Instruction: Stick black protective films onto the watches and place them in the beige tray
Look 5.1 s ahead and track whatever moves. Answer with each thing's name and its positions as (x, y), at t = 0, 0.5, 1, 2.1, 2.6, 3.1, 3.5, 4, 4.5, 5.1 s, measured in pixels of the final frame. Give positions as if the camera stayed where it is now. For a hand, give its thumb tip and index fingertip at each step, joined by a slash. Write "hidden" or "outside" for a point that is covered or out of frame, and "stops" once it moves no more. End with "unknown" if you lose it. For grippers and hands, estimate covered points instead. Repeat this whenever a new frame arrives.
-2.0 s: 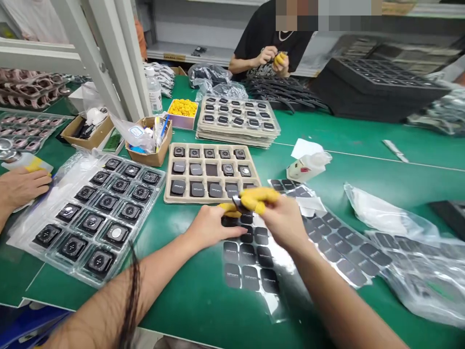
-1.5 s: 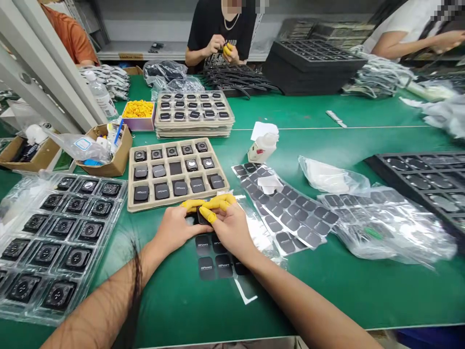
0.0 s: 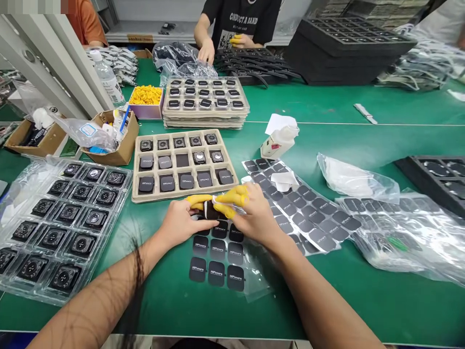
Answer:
black smartwatch body: (210, 209) (210, 208) (211, 210) (214, 212) (213, 212) (214, 211) (213, 210) (184, 161) stops
clear sheet of black films: (219, 254) (222, 251) (226, 245) (241, 247) (240, 248) (241, 248) (240, 252) (227, 249) stops
small white wiping cloth: (216, 202) (213, 196) (245, 192) (249, 192) stops
black protective film: hidden hidden (225, 207) (216, 211) (214, 212) (214, 210) (213, 208) (184, 160) stops
left hand: (218, 225)/(215, 203) (217, 222)/(214, 200) (219, 223)/(212, 208) (219, 225)/(216, 200) (219, 226)/(217, 201) (219, 226)/(215, 202) (220, 228)/(218, 205) (207, 215)/(220, 210) (213, 219)/(218, 213) (215, 219)/(216, 209)
right hand: (216, 208)/(211, 205) (220, 202)/(216, 200) (244, 190)/(245, 181) (221, 209)/(222, 205) (218, 209)/(221, 204) (217, 208)/(224, 191) (208, 213)/(210, 196) (186, 151)/(189, 148) (195, 162)/(197, 160) (201, 170)/(206, 162)

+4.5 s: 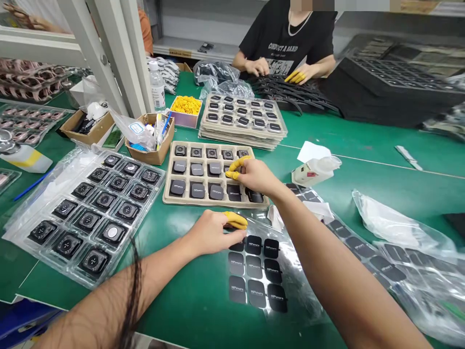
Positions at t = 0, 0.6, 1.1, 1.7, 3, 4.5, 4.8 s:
black smartwatch body: (231, 172) (245, 174) (239, 220) (242, 228) stops
clear sheet of black films: (256, 269) (258, 270) (256, 270) (256, 274) (261, 262) (261, 256) (259, 256)
left hand: (244, 233)/(249, 229) (246, 234)/(246, 223) (245, 239)/(245, 211) (250, 246)/(248, 219) (249, 241)/(244, 217) stops
right hand: (227, 173)/(228, 171) (240, 183)/(243, 175) (242, 220)/(238, 218) (286, 223)/(287, 212) (280, 209)/(277, 198) (260, 224)/(258, 221) (254, 222)/(252, 220)

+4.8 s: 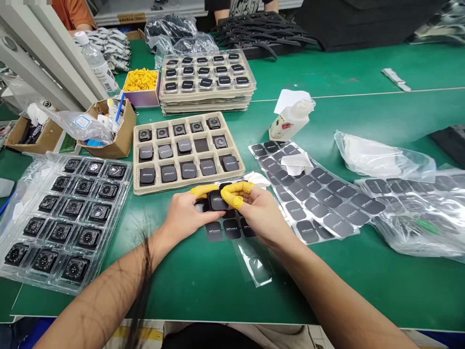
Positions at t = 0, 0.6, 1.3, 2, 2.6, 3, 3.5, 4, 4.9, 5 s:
black smartwatch body: (216, 201) (216, 202) (218, 201) (202, 137) (201, 143) stops
black smartwatch body: (220, 142) (220, 142) (220, 142) (219, 141) (218, 140) (208, 198) (217, 200) (219, 205) (213, 198) (213, 197)
clear sheet of black films: (236, 226) (235, 226) (238, 225) (227, 211) (229, 211) (233, 225) (238, 217) (234, 225) (232, 217) (233, 210)
small white wiping cloth: (256, 179) (256, 179) (256, 179) (256, 179) (256, 179) (256, 179) (256, 179) (266, 175) (253, 174) (261, 179)
black protective film: (218, 200) (216, 201) (218, 200) (202, 136) (201, 142) stops
black protective film: hidden hidden hidden (236, 187) (237, 187) (242, 189) (248, 192) (249, 203) (243, 191) (245, 184)
right hand: (220, 195)/(222, 192) (218, 199)/(221, 193) (215, 204)/(221, 178) (200, 133)/(202, 133) (216, 144)/(221, 138) (209, 202)/(208, 196) (269, 193)/(269, 189) (257, 175)/(254, 173) (245, 174)/(243, 164) (250, 182)/(251, 157)

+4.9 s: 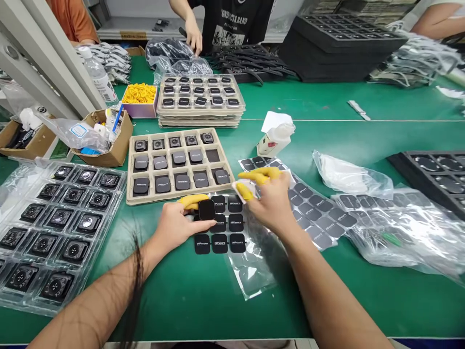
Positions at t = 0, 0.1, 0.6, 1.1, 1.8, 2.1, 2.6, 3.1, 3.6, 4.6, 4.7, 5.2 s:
black smartwatch body: (206, 209) (206, 209) (204, 207) (202, 202) (204, 204) (208, 213) (210, 213) (210, 214) (210, 214) (212, 155) stops
clear sheet of black films: (224, 229) (225, 222) (225, 222) (226, 228) (229, 233) (225, 238) (224, 237) (223, 237) (224, 237) (217, 226) (216, 228) (214, 231)
black protective film: (235, 204) (236, 197) (234, 197) (258, 195) (318, 190) (211, 213) (210, 213) (210, 213) (210, 213) (212, 154) stops
left hand: (214, 222)/(207, 202) (213, 221)/(205, 202) (212, 220)/(205, 200) (213, 216)/(201, 193) (214, 217)/(203, 194) (214, 224)/(210, 200) (214, 225)/(211, 200) (214, 224)/(211, 201) (213, 224)/(211, 202) (215, 223)/(209, 204) stops
right hand: (236, 187)/(235, 177) (241, 195)/(242, 172) (238, 195)/(235, 185) (253, 189)/(250, 186) (307, 184)/(282, 188) (214, 213)/(217, 206) (214, 210)/(218, 205) (213, 211)/(218, 206) (213, 210)/(217, 206) (212, 145)/(214, 147) (211, 142)/(213, 142) (201, 144)/(209, 137)

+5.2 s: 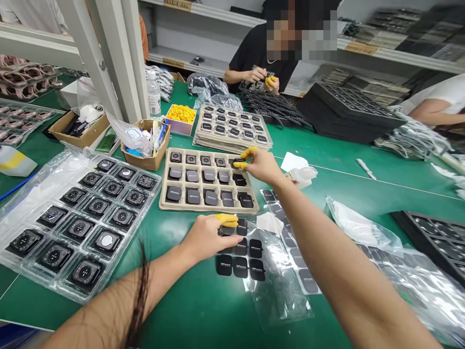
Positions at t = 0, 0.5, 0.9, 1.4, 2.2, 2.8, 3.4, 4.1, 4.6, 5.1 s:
black smartwatch body: (238, 163) (235, 228) (237, 235) (245, 237) (239, 229) (243, 237) (246, 247) (248, 250) (241, 236) (240, 233)
clear sheet of black films: (243, 250) (250, 261) (248, 264) (264, 278) (250, 264) (251, 273) (248, 282) (251, 286) (249, 272) (249, 268)
small white wiping cloth: (270, 223) (270, 223) (270, 223) (270, 223) (270, 223) (270, 223) (270, 223) (278, 223) (259, 241) (247, 237)
left hand: (241, 239)/(239, 224) (242, 244)/(239, 219) (244, 250)/(241, 224) (258, 259)/(247, 225) (252, 247)/(239, 218) (257, 260)/(247, 225) (258, 271)/(253, 237) (257, 272)/(253, 240) (250, 254)/(243, 227) (248, 250)/(241, 229)
right hand: (233, 167)/(240, 162) (240, 231)/(240, 228) (259, 223)/(259, 222) (294, 246)/(286, 235) (291, 243)/(286, 239) (280, 241)/(278, 242) (272, 243)/(267, 242) (271, 237)/(283, 220) (259, 237)/(255, 231) (250, 234)/(249, 235)

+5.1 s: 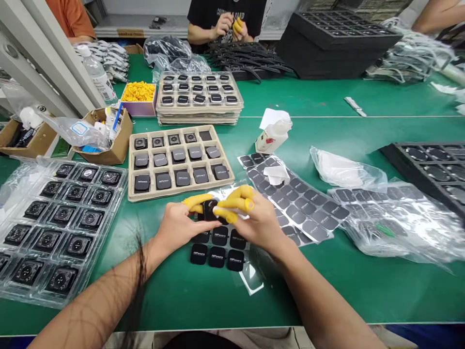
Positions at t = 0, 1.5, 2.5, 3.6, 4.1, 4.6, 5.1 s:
black smartwatch body: (211, 209) (210, 210) (216, 215) (216, 216) (215, 214) (215, 215) (205, 137)
clear sheet of black films: (221, 240) (233, 231) (236, 237) (235, 236) (236, 236) (234, 243) (216, 239)
small white wiping cloth: (217, 211) (251, 185) stops
black protective film: hidden hidden (219, 215) (217, 216) (215, 213) (214, 213) (205, 136)
left hand: (218, 224)/(212, 204) (220, 225)/(210, 204) (222, 230)/(216, 208) (222, 231)/(217, 206) (223, 231)/(216, 205) (225, 235)/(218, 209) (206, 216)/(221, 211)
right hand: (214, 209)/(213, 210) (232, 201)/(229, 199) (224, 210)/(225, 206) (221, 214)/(223, 207) (214, 218)/(219, 195) (211, 215)/(214, 215) (201, 132)/(204, 132)

